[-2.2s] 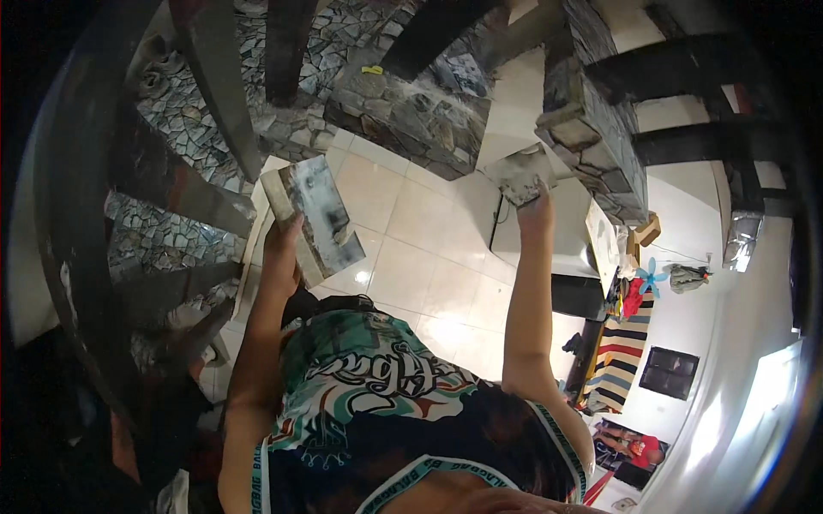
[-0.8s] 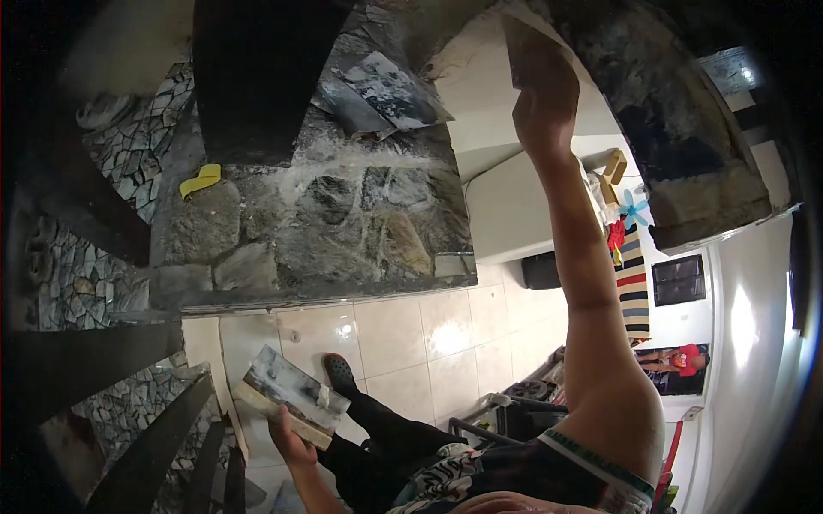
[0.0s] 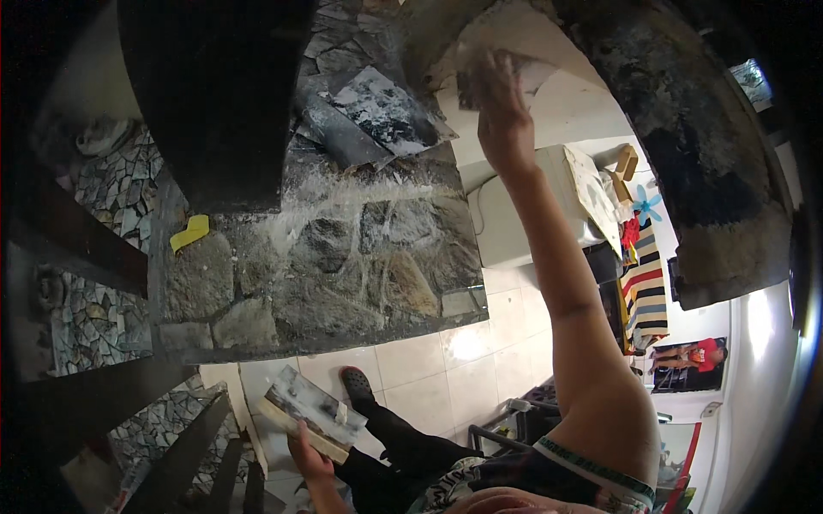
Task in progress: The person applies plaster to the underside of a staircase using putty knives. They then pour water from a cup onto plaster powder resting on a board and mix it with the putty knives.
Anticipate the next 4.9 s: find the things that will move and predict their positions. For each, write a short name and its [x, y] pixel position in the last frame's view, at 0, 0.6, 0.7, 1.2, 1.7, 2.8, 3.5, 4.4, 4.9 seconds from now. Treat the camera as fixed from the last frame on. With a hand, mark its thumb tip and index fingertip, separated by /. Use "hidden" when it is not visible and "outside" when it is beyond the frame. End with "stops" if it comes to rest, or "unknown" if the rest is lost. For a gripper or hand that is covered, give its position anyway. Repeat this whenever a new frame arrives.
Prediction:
wide putty knife with wooden handle: [312, 412] [310, 410] [311, 407] [307, 417] [297, 427] [365, 424] [552, 462] [562, 483] [538, 449]
flat metal scraper blade: [492, 81] [537, 102] [537, 61] [486, 189] [469, 139] [537, 395] [554, 475] [563, 474] [619, 485]
left hand: [300, 426]/[297, 418] [300, 424]/[297, 415] [299, 425]/[297, 416] [296, 430]/[291, 418] [285, 441]/[281, 425] [343, 439]/[346, 408] [556, 467]/[548, 448] [543, 491]/[566, 484] [536, 454]/[533, 440]
right hand: [492, 97]/[474, 70] [538, 132]/[523, 95] [529, 103]/[520, 65] [483, 197]/[476, 176] [486, 156]/[459, 132] [557, 405]/[550, 384] [548, 489]/[562, 478] [572, 477]/[574, 469] [612, 499]/[614, 490]

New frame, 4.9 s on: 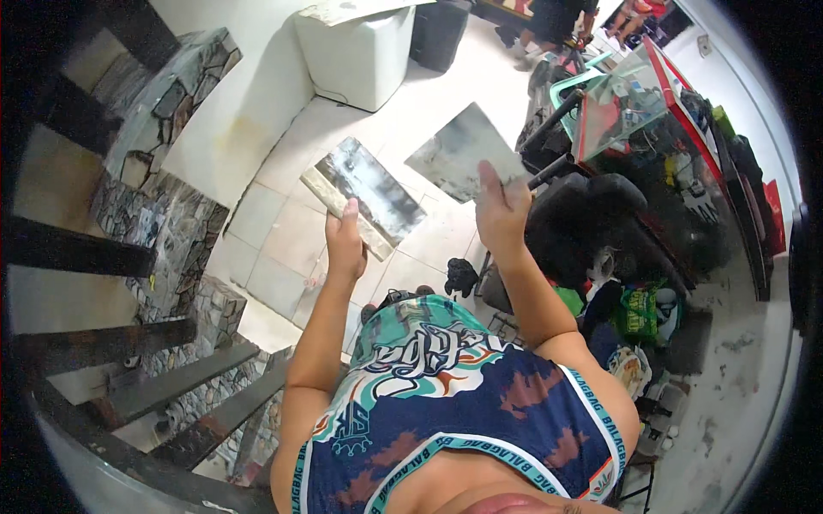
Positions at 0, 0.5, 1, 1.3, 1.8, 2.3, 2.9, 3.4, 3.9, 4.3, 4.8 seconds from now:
wide putty knife with wooden handle: [364, 198] [374, 196] [362, 166] [415, 188] [402, 198] [409, 179] [411, 181] [408, 159] [436, 201] [371, 204] [314, 273]
flat metal scraper blade: [465, 154] [427, 202] [465, 180] [460, 189] [471, 176] [495, 171] [472, 210] [489, 183] [472, 186] [483, 160] [471, 172]
left hand: [353, 204]/[357, 196] [357, 195]/[368, 189] [370, 196]/[362, 187] [403, 213]/[399, 200] [384, 230]/[385, 206] [390, 181]/[399, 174] [395, 175]/[409, 169] [408, 193]/[400, 181] [407, 224]/[417, 202] [367, 229]/[359, 220] [306, 277]/[306, 274]
right hand: [478, 172]/[473, 162] [458, 221]/[434, 203] [481, 180]/[476, 174] [469, 184]/[460, 177] [486, 175]/[473, 166] [502, 186]/[493, 170] [483, 226]/[468, 208] [508, 182]/[502, 176] [484, 188]/[476, 180] [511, 164]/[498, 151] [483, 170]/[466, 163]

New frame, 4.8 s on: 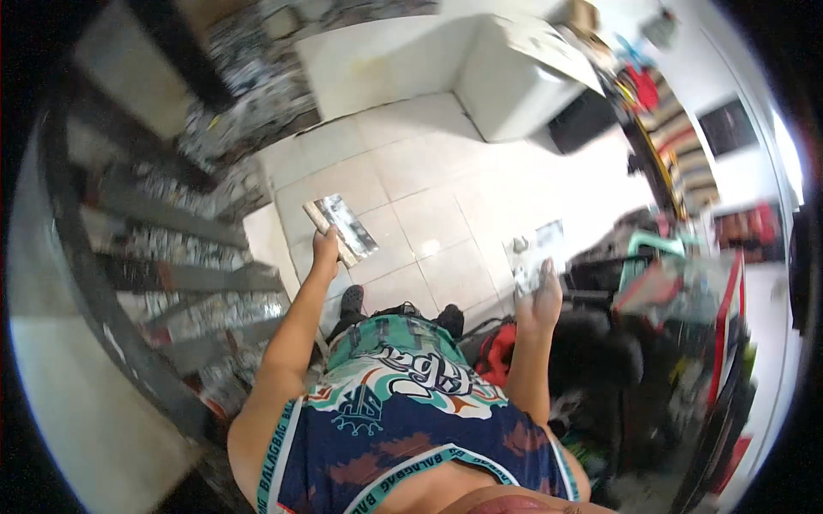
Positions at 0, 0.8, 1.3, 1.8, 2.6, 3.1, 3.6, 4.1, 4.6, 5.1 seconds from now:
wide putty knife with wooden handle: [341, 229] [308, 280] [317, 287] [349, 280] [351, 277] [348, 274] [346, 268] [353, 274] [347, 279] [349, 264]
flat metal scraper blade: [536, 254] [424, 92] [338, 28] [310, 10] [339, 2] [339, 1] outside [332, 25] [339, 15] outside
left hand: [333, 227]/[334, 225] [299, 283]/[302, 283] [309, 293]/[307, 300] [345, 285]/[346, 290] [350, 278]/[349, 282] [343, 279]/[345, 284] [338, 271]/[339, 278] [346, 277]/[346, 284] [340, 283]/[342, 287] [340, 264]/[345, 269]
right hand: [546, 261]/[537, 244] [432, 107]/[418, 91] [356, 24]/[327, 29] [325, 14]/[303, 20] [357, 4]/[327, 7] [356, 7]/[332, 5] outside [341, 38]/[313, 33] [355, 21]/[326, 19] [311, 3]/[287, 2]

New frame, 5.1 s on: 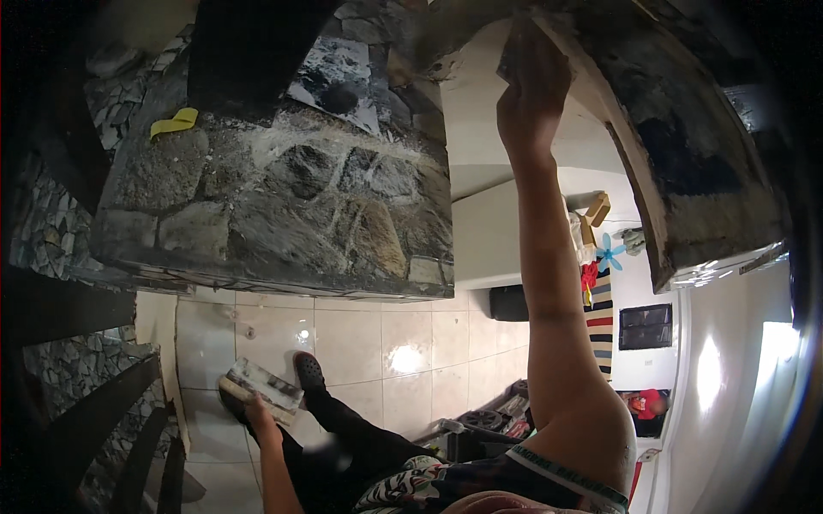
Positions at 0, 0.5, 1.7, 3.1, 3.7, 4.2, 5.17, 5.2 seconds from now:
wide putty knife with wooden handle: [261, 392] [261, 390] [254, 392] [344, 398] [472, 459] [528, 474] [544, 502] [541, 502]
flat metal scraper blade: [530, 54] [476, 150] [547, 114] [465, 387] [521, 497] [524, 504] [521, 486] [522, 486]
left hand: [253, 392]/[252, 390] [254, 392]/[248, 392] [250, 396]/[244, 397] [321, 404]/[329, 391] [477, 466]/[465, 443] [534, 473]/[529, 461] [528, 504]/[544, 501] [523, 502]/[544, 501]
right hand: [521, 72]/[514, 39] [462, 167]/[445, 145] [540, 142]/[536, 112] [489, 393]/[475, 371] [515, 503]/[529, 495] [511, 513]/[530, 505] [527, 490]/[529, 479] [528, 490]/[530, 478]

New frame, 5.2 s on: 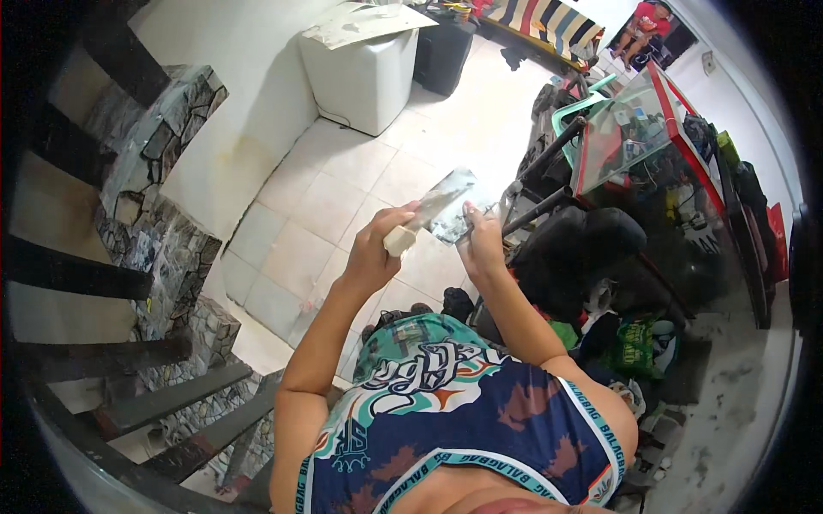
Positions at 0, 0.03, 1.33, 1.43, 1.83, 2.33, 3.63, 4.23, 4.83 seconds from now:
wide putty knife with wooden handle: [427, 213] [428, 215] [328, 369] [340, 389] [388, 391] [353, 377] [366, 348] [373, 360] [380, 364]
flat metal scraper blade: [460, 206] [461, 205] [422, 188] [400, 182] [293, 138] [185, 149] [169, 118] [148, 145] [144, 150]
left hand: [406, 229]/[410, 216] [407, 231]/[411, 215] [341, 371]/[335, 369] [356, 395]/[348, 395] [398, 402]/[395, 404] [357, 377]/[354, 382] [373, 352]/[370, 354] [379, 365]/[377, 368] [384, 368]/[383, 369]
right hand: [470, 204]/[464, 193] [470, 203]/[464, 192] [438, 178]/[423, 176] [408, 172]/[394, 171] [292, 147]/[289, 143] [204, 138]/[181, 152] [187, 107]/[168, 133] [165, 139]/[147, 157] [157, 150]/[141, 161]

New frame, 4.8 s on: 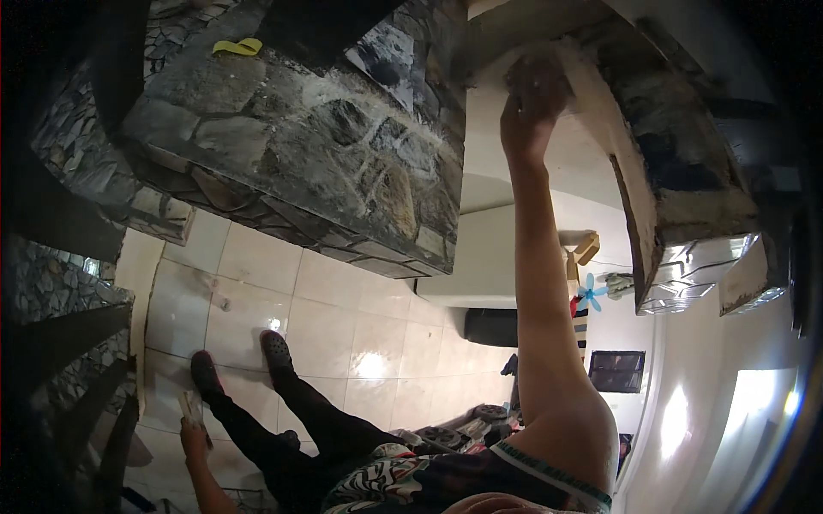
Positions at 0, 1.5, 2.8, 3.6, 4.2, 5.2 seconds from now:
wide putty knife with wooden handle: [193, 414] [197, 420] [165, 447] [148, 330] [231, 343] [260, 345]
flat metal scraper blade: [538, 77] [436, 234] hidden [382, 475] [434, 484] [509, 497]
left hand: [194, 424]/[189, 419] [192, 428]/[184, 420] [164, 456]/[157, 446] [156, 344]/[154, 331] [226, 357]/[221, 342] [265, 349]/[260, 334]
right hand: [523, 95]/[523, 67] [418, 237]/[409, 218] [418, 209]/[413, 188] [373, 488]/[372, 484] [433, 486]/[429, 487] [516, 500]/[516, 493]

